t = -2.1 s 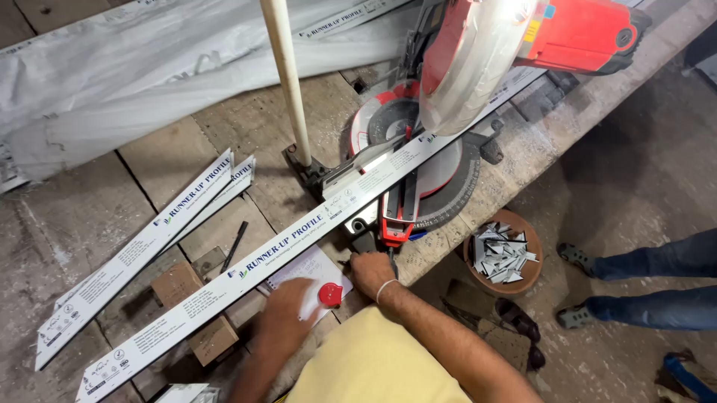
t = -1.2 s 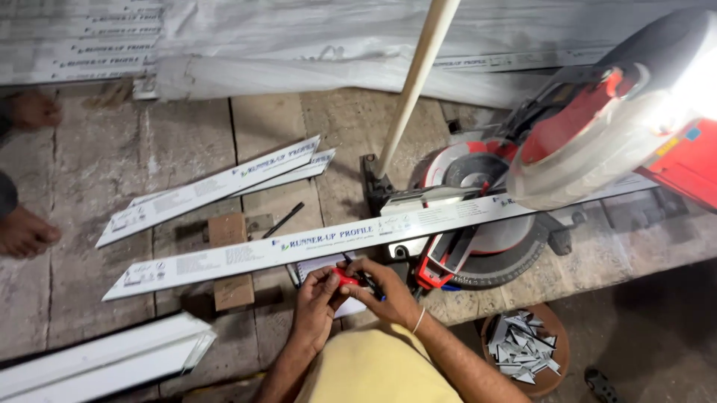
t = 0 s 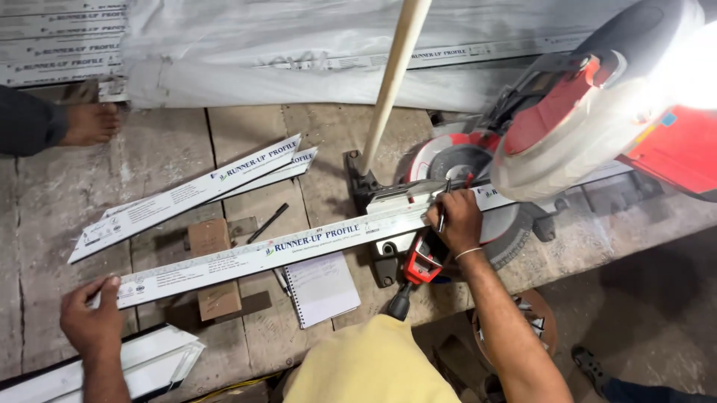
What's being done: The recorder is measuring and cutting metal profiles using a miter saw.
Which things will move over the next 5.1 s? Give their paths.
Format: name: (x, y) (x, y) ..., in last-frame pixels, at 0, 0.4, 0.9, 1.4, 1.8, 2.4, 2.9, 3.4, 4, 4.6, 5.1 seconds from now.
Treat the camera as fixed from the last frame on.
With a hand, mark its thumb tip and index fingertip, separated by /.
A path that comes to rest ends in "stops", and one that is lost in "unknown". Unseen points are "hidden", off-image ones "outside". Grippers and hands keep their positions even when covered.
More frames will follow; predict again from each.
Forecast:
black marker with blue end: (441, 217) (441, 221) (442, 211) (440, 211) (438, 212) (438, 207) (442, 215) (445, 215) (401, 216) (397, 217) (422, 226)
left hand: (113, 281)/(102, 283) (106, 293)/(101, 291) (109, 289)/(105, 288) (105, 294)/(102, 292) (102, 290)/(100, 288) (105, 280)/(102, 284) (230, 266)/(218, 242) (427, 265)/(420, 216) (425, 260)/(417, 239) (422, 259)/(415, 241) (427, 259)/(422, 226)
right hand: (433, 206)/(438, 199) (432, 211)/(437, 201) (434, 204)/(438, 197) (434, 206)/(435, 200) (433, 206)/(433, 198) (432, 204)/(434, 197) (434, 210)/(437, 203) (433, 211)/(436, 205) (380, 215)/(381, 216) (378, 218)/(380, 218) (409, 221)/(407, 206)

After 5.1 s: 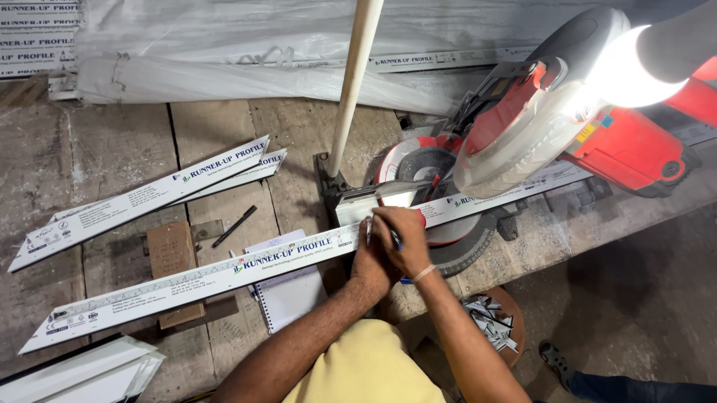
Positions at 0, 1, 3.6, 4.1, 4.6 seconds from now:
black marker with blue end: (391, 229) (331, 270) (350, 271) stops
white printed metal profile: (291, 254) (302, 248) (386, 225) (395, 222) (350, 212)
left hand: (398, 264)/(392, 230) (244, 286)/(226, 255) unknown
right hand: (377, 224)/(375, 210) (339, 293)/(321, 266) (459, 191)/(450, 191) (459, 192)/(457, 189) (490, 175)/(493, 166)

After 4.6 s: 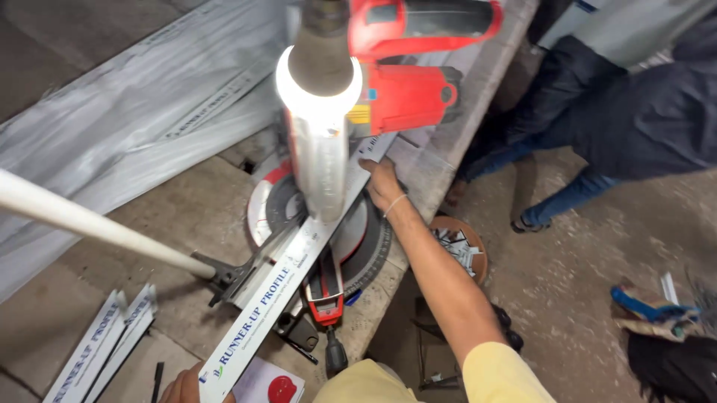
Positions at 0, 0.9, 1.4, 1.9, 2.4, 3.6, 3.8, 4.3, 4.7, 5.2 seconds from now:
white printed metal profile: (269, 297) (266, 300) (262, 303) (255, 304) (238, 313) (257, 295) stops
red and grey miter saw: (330, 146) (330, 146) (330, 146) (330, 146) (344, 225) (341, 228) (344, 226) (344, 229) (344, 237) (342, 243)
left hand: (218, 367)/(206, 361) (273, 329)/(240, 321) (274, 324)/(236, 311) (280, 312)/(242, 306) (282, 313)/(245, 310) (278, 310)/(245, 306) (276, 310)/(243, 305) stops
right hand: (360, 162)/(357, 151) (411, 203)/(408, 197) (503, 97)/(528, 65) (416, 70)/(431, 13) (419, 254)/(437, 215) (416, 252)/(421, 228) (411, 254)/(418, 231) (404, 279)/(416, 255) (400, 292)/(415, 267) (394, 313)/(405, 277)

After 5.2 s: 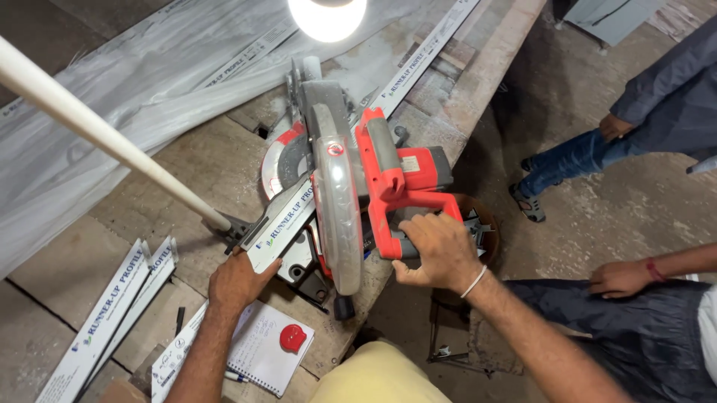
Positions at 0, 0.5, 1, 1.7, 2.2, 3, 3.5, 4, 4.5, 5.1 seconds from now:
red tape measure: (292, 337) (292, 337) (292, 337) (292, 337) (292, 337) (292, 337) (308, 339) (301, 347) (301, 340) (347, 185)
black marker with blue end: (314, 305) (314, 305) (314, 305) (314, 305) (314, 305) (354, 292) (335, 315) (308, 353) (309, 330) (325, 236)
white printed metal profile: (269, 246) (246, 291) (45, 383) outside stops
white printed metal profile: (426, 54) (426, 54) (403, 90) (383, 121) (339, 205) (216, 338) (216, 338) (216, 338) (216, 338) (217, 323)
red and grey miter saw: (347, 196) (334, 110) stops
left hand: (277, 265)/(244, 260) (262, 300)/(233, 282) (88, 389)/(43, 371) (196, 364)/(161, 354) (297, 295)/(271, 258) (298, 367)/(283, 339) (318, 347)/(304, 330) (289, 336)/(294, 330) (271, 372)/(275, 370) outside
right hand: (396, 262)/(408, 229) (424, 23)/outside (441, 18)/outside (339, 185)/(339, 180) (263, 356)/(257, 351) (321, 306)/(322, 302) (337, 311)/(336, 284) (297, 374)/(287, 351) (305, 356)/(300, 337) (334, 182)/(336, 169)

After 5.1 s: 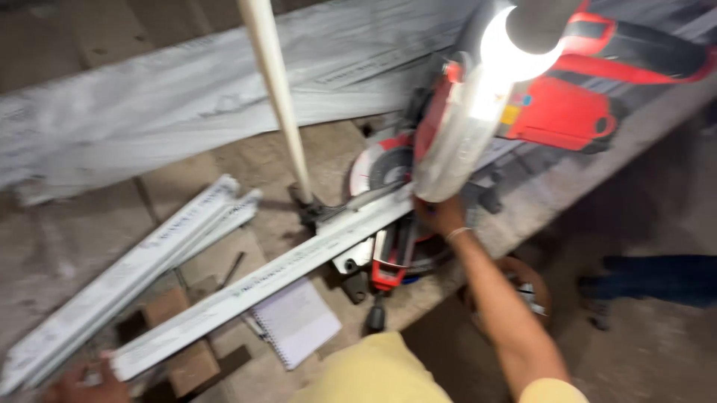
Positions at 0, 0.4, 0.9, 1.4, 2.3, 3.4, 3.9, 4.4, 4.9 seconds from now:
red tape measure: (426, 207) (412, 202) (416, 204) (416, 202) (418, 206) (415, 208) (415, 208) (415, 208) (412, 218)
black marker with blue end: (393, 240) (414, 205) (420, 208) (419, 209) (421, 211) (364, 230) (363, 228) (364, 229) (419, 212)
white printed metal profile: (274, 272) (281, 275) (290, 279) (290, 279) (292, 278) (287, 289) stops
left hand: (102, 361)/(96, 372) (98, 368)/(99, 379) (99, 381)/(96, 396) (90, 392)/(88, 396) (101, 380)/(90, 389) (404, 244)/(390, 214) (406, 247)/(389, 215) (411, 247)/(390, 215) (416, 270)/(387, 226)
right hand: (416, 199)/(422, 189) (403, 202)/(408, 192) (406, 206)/(411, 196) (406, 206)/(410, 198) (408, 207)/(412, 200) (347, 237)/(348, 235) (345, 236)/(348, 235) (346, 236)/(349, 236) (420, 240)/(402, 215)

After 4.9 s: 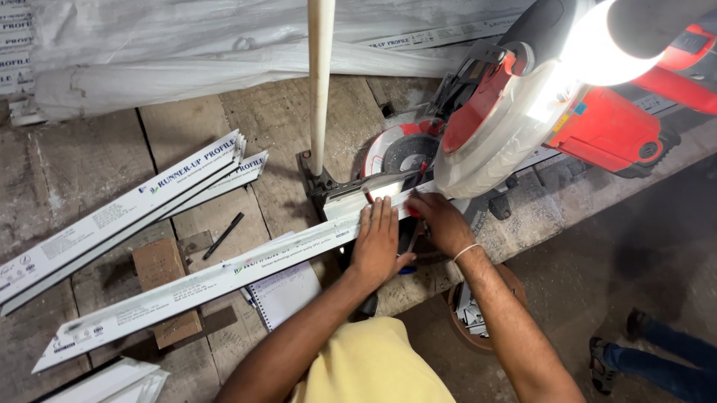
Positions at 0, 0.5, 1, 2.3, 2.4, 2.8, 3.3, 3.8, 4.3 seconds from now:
red tape measure: (416, 206) (306, 309) (292, 290) stops
black marker with blue end: (423, 201) (323, 305) (337, 278) (339, 270) stops
white printed metal profile: (280, 256) (269, 255) (291, 241) (346, 207) stops
red and grey miter saw: (504, 123) (504, 123) (504, 123) (495, 123) (492, 133) (456, 179) (453, 173) (448, 175) (443, 183)
left hand: (410, 259)/(389, 210) (256, 313)/(227, 292) (241, 283)/(224, 252) (335, 227)/(316, 202) stops
right hand: (420, 230)/(407, 201) (314, 316)/(309, 301) (341, 288)/(337, 269) (691, 44)/(678, 63) (653, 67)/(651, 83) (520, 237)/(545, 228) (529, 227)/(542, 210) (514, 235)/(530, 221) (498, 245)/(515, 227)

